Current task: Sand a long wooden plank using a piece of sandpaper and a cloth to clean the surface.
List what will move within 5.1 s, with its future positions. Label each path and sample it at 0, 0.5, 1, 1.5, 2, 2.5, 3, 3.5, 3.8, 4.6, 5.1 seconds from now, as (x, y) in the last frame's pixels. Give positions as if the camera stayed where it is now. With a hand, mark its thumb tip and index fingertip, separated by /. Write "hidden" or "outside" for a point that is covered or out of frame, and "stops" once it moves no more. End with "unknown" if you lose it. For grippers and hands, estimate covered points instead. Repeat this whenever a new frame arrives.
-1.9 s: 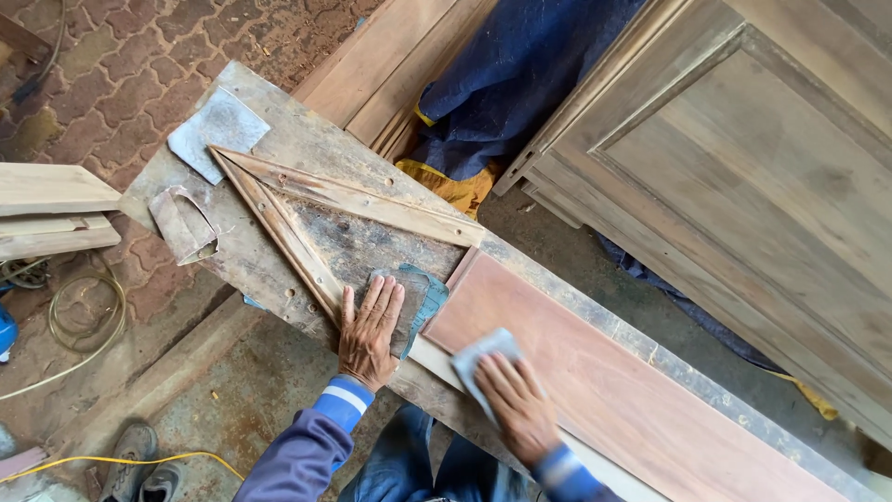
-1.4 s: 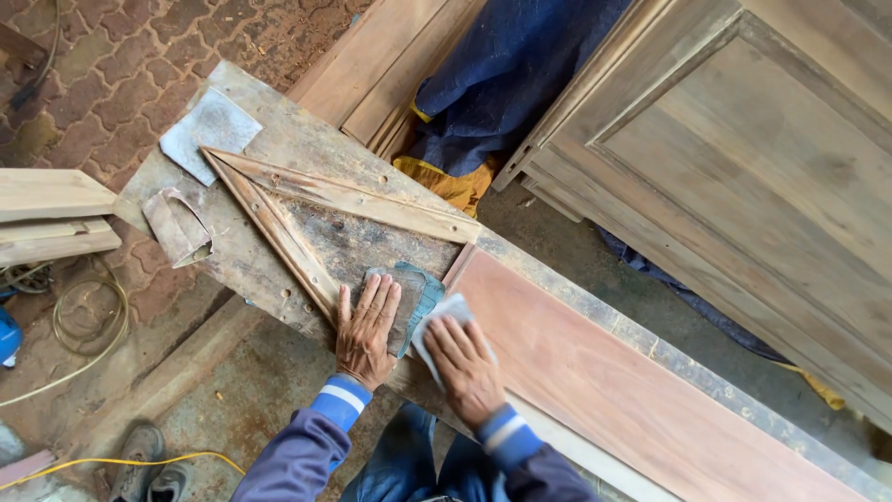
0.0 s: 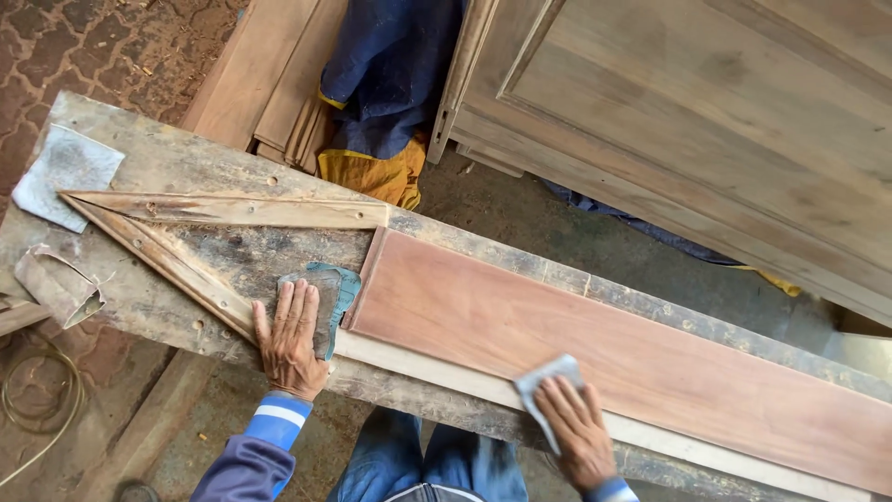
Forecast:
pale blue-white sanding cloth: (546, 389) (515, 362) (471, 343) (452, 351) (469, 364) (670, 368) (669, 361) (669, 363) (671, 362) (460, 355) (374, 324)
teal and grey sandpaper: (323, 301) (364, 314) (380, 316) (370, 315) (366, 319) (533, 400) (598, 433) (605, 431) (418, 342) (326, 325) (332, 311)
left hand: (324, 343)/(312, 288) (356, 344)/(351, 303) (378, 345)/(363, 304) (368, 353)/(347, 307) (369, 356)/(344, 313) (504, 401)/(505, 380) (576, 436)/(573, 409) (571, 434)/(567, 403) (448, 374)/(424, 339) (334, 350)/(304, 328) (335, 339)/(304, 309)
right hand: (549, 417)/(531, 387) (529, 396)/(505, 365) (498, 385)/(468, 355) (473, 388)/(448, 365) (488, 395)/(463, 375) (658, 388)/(657, 367) (660, 385)/(656, 362) (659, 387)/(656, 363) (663, 388)/(660, 365) (483, 384)/(453, 365) (403, 359)/(370, 337)

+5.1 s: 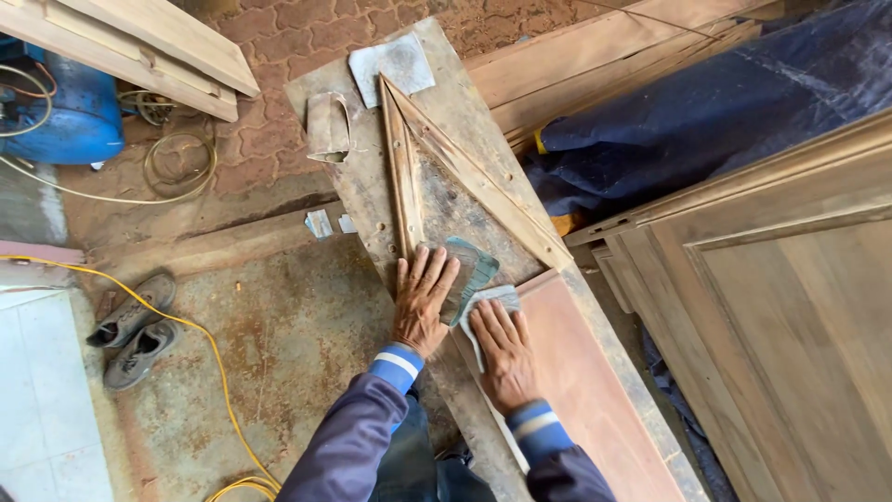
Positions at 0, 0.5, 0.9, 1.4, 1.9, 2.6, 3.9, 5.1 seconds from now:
pale blue-white sanding cloth: (489, 311) (486, 297) (497, 303) (544, 283) (494, 307) (521, 283) (551, 275) (580, 346)
right hand: (488, 355)/(480, 318) (481, 332)/(469, 298) (501, 323)/(495, 302) (521, 314)/(516, 286) (503, 328)/(498, 319) (517, 306)/(517, 276) (531, 304)/(525, 280) (576, 382)/(572, 343)

